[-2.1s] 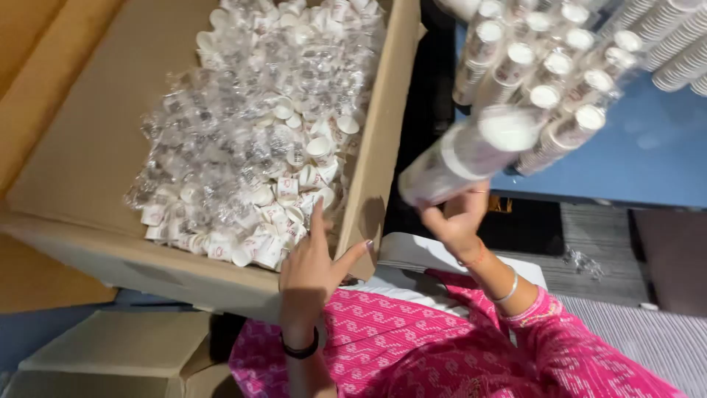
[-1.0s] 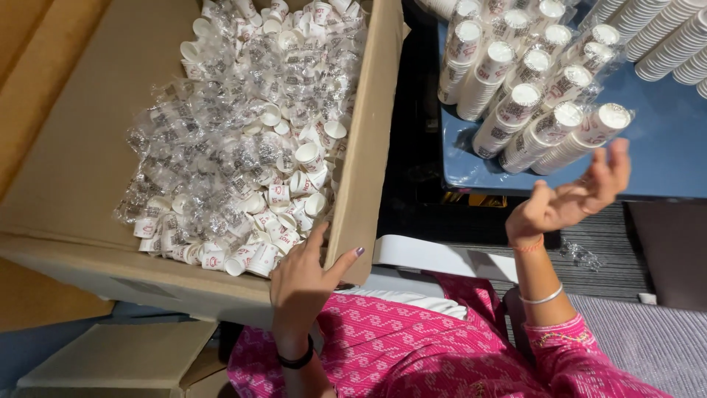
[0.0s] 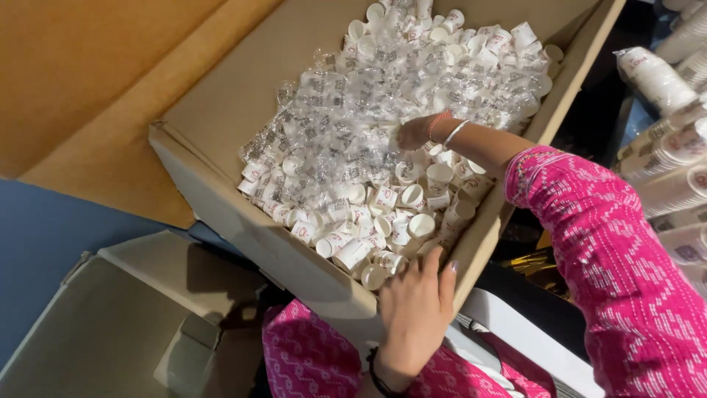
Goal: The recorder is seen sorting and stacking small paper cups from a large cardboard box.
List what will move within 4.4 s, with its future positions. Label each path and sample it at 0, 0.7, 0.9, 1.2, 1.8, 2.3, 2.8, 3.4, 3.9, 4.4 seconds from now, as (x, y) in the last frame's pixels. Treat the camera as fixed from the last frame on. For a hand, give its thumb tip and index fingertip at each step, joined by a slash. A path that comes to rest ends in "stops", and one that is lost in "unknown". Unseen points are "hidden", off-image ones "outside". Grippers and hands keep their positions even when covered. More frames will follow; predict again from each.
main stack of nested paper cups: hidden hidden hidden (391, 219) (447, 220) (445, 228) (443, 227) (441, 232) (441, 231) (435, 225)
left hand: (451, 267)/(435, 250) (462, 278)/(441, 253) (463, 278)/(443, 254) (458, 277)/(443, 266) (428, 252)/(407, 227) (429, 263)/(404, 219) (424, 259)/(405, 226) (427, 271)/(413, 207) (438, 277)/(429, 210) (433, 267)/(410, 225)
right hand: (403, 144)/(410, 142) (385, 186)/(385, 184) (390, 208)/(377, 205) (414, 226)/(384, 207) (467, 241)/(449, 204) (465, 243)/(454, 207) (463, 238)/(455, 203) (461, 244)/(452, 208) (465, 242)/(451, 208) (467, 224)/(455, 179)

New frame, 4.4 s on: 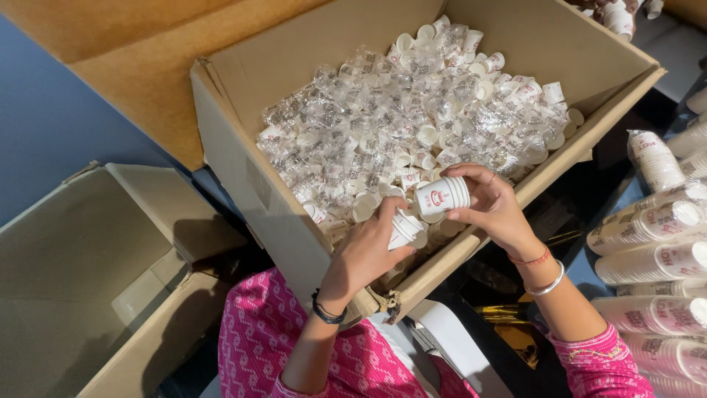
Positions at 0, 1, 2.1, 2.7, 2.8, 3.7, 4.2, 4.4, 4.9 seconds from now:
main stack of nested paper cups: (422, 211) (425, 220) (406, 217) (416, 221) (416, 219) (413, 222) (373, 198) (356, 193) (357, 189)
left hand: (410, 248)/(401, 206) (406, 252)/(410, 188) (403, 244)/(395, 193) (403, 251)/(414, 186) (405, 251)/(415, 192) (406, 253)/(407, 187) (393, 214)/(358, 175) (382, 204)/(344, 172) (379, 203)/(345, 167)
right hand: (450, 217)/(451, 176) (448, 229)/(442, 193) (450, 224)/(452, 181) (447, 236)/(445, 197) (449, 230)/(449, 190) (436, 236)/(438, 220) (412, 199)/(403, 170) (407, 190)/(392, 175) (400, 176)/(402, 175)

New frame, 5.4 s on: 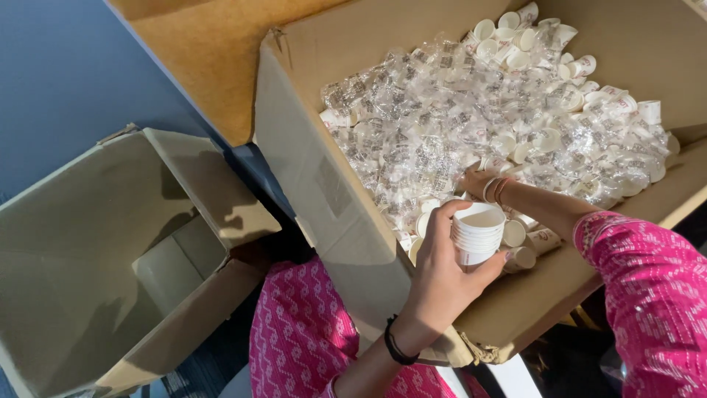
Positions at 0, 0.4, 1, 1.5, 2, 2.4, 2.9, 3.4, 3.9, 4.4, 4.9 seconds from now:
main stack of nested paper cups: (477, 233) (482, 238) (487, 256) (494, 280) (501, 285) (504, 287) (505, 285) (507, 288) (506, 286) (507, 288) (511, 283)
short stack of about eight paper cups: hidden hidden (531, 190) (566, 275) (553, 279) (566, 278) (582, 274) (570, 277) (582, 275) (566, 281) (589, 277)
left hand: (506, 254)/(467, 205) (508, 258)/(470, 209) (514, 273)/(491, 225) (495, 306)/(506, 242) (502, 314)/(522, 250) (504, 316)/(520, 257) (506, 314)/(520, 255) (506, 322)/(527, 241) (505, 321)/(525, 246) (503, 323)/(527, 243) (503, 319)/(520, 251)
right hand: (475, 193)/(467, 179) (471, 202)/(466, 195) (541, 211)/(545, 182) (573, 302)/(572, 256) (557, 311)/(550, 262) (573, 306)/(569, 256) (587, 305)/(590, 252) (572, 310)/(575, 259) (584, 304)/(590, 252) (567, 313)/(572, 262) (598, 311)/(593, 252)

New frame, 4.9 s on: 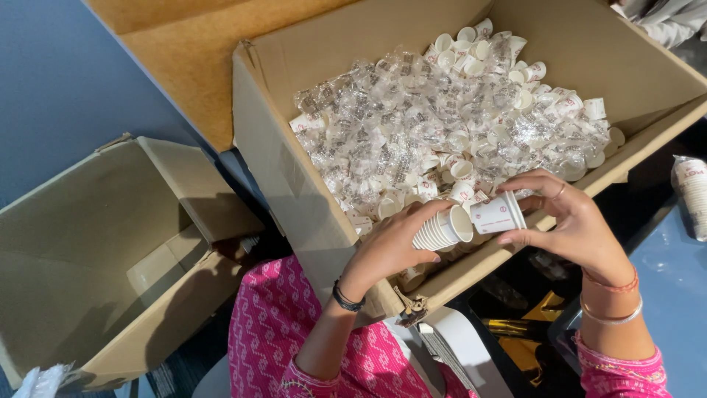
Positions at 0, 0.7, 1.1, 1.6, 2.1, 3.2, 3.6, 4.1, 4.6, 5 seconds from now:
main stack of nested paper cups: (442, 229) (443, 231) (443, 232) (437, 215) (445, 219) (443, 222) (447, 220) (451, 216) (410, 185) (417, 186)
short stack of about eight paper cups: (496, 213) (489, 220) (482, 215) hidden hidden hidden hidden hidden hidden hidden
left hand: (436, 262)/(448, 201) (437, 267)/(455, 194) (437, 263)/(448, 187) (439, 246)/(436, 183) (441, 248)/(443, 193) (438, 251)/(444, 201) (437, 249)/(442, 197) (436, 244)/(437, 196) (422, 202)/(399, 167) (428, 204)/(403, 167)
right hand: (504, 241)/(499, 192) (494, 250)/(499, 201) (489, 238)/(500, 188) (470, 181)/(463, 163) (461, 192)/(464, 185) (514, 191)/(505, 187) (518, 191)/(508, 186) (476, 195)/(474, 188) (409, 244)/(399, 230) (429, 233)/(414, 218)

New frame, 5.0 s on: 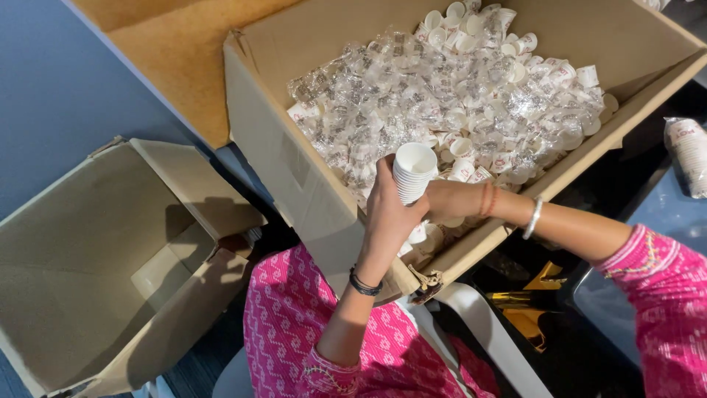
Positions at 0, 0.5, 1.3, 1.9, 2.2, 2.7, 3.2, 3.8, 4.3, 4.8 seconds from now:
main stack of nested paper cups: (413, 174) (432, 181) (448, 184) (443, 178) (418, 165) (432, 164) (444, 176) stops
few nested paper cups: hidden (485, 145) (498, 161) hidden hidden hidden hidden hidden hidden hidden
few nested paper cups: hidden hidden hidden hidden hidden (426, 120) (489, 147) (487, 152) (489, 147) (506, 134)
left hand: (424, 191)/(398, 156) (433, 200)/(414, 163) (432, 207)/(426, 169) (440, 200)/(422, 163) (432, 181)/(405, 149) (438, 178)/(416, 148) (438, 196)/(424, 156) (438, 198)/(426, 162) stops
right hand: (426, 221)/(411, 207) (504, 167)/(506, 147) (520, 182)/(506, 136) (482, 149)/(467, 111) (423, 206)/(406, 194) (427, 142)/(426, 122) (500, 180)/(494, 125) (495, 187)/(499, 127) (495, 171)/(493, 122) (516, 163)/(519, 107)

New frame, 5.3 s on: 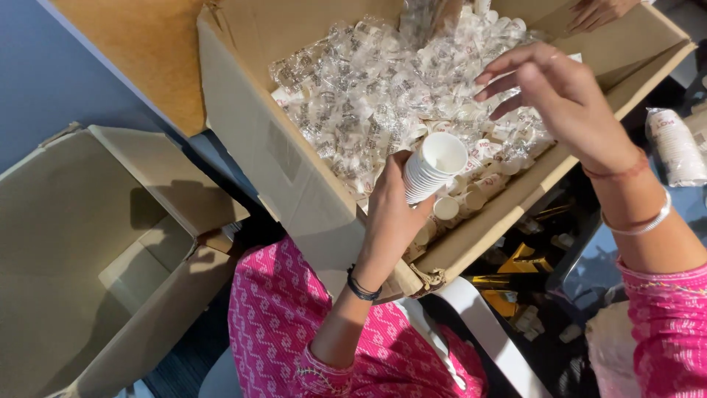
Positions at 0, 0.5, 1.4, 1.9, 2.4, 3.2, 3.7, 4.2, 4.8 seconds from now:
main stack of nested paper cups: (434, 168) (435, 167) (447, 183) (449, 182) (451, 185) (451, 182) (453, 177) (461, 190) (490, 112)
short stack of about seven paper cups: hidden hidden (526, 138) (533, 144) (523, 149) (532, 142) (574, 104) hidden hidden
left hand: (432, 190)/(411, 159) (433, 189)/(413, 157) (423, 206)/(422, 168) (427, 213)/(425, 170) (432, 210)/(427, 169) (432, 208)/(425, 167) (435, 209)/(423, 166) (440, 211)/(450, 164) (455, 136)/(440, 37)
right hand: (508, 88)/(483, 77) (410, 205)/(403, 191) (535, 127)/(526, 115) (542, 134)/(532, 118) (531, 138)/(521, 123) (544, 129)/(538, 113) (585, 92)/(587, 82) (485, 185)/(448, 155) (533, 102)/(481, 83)

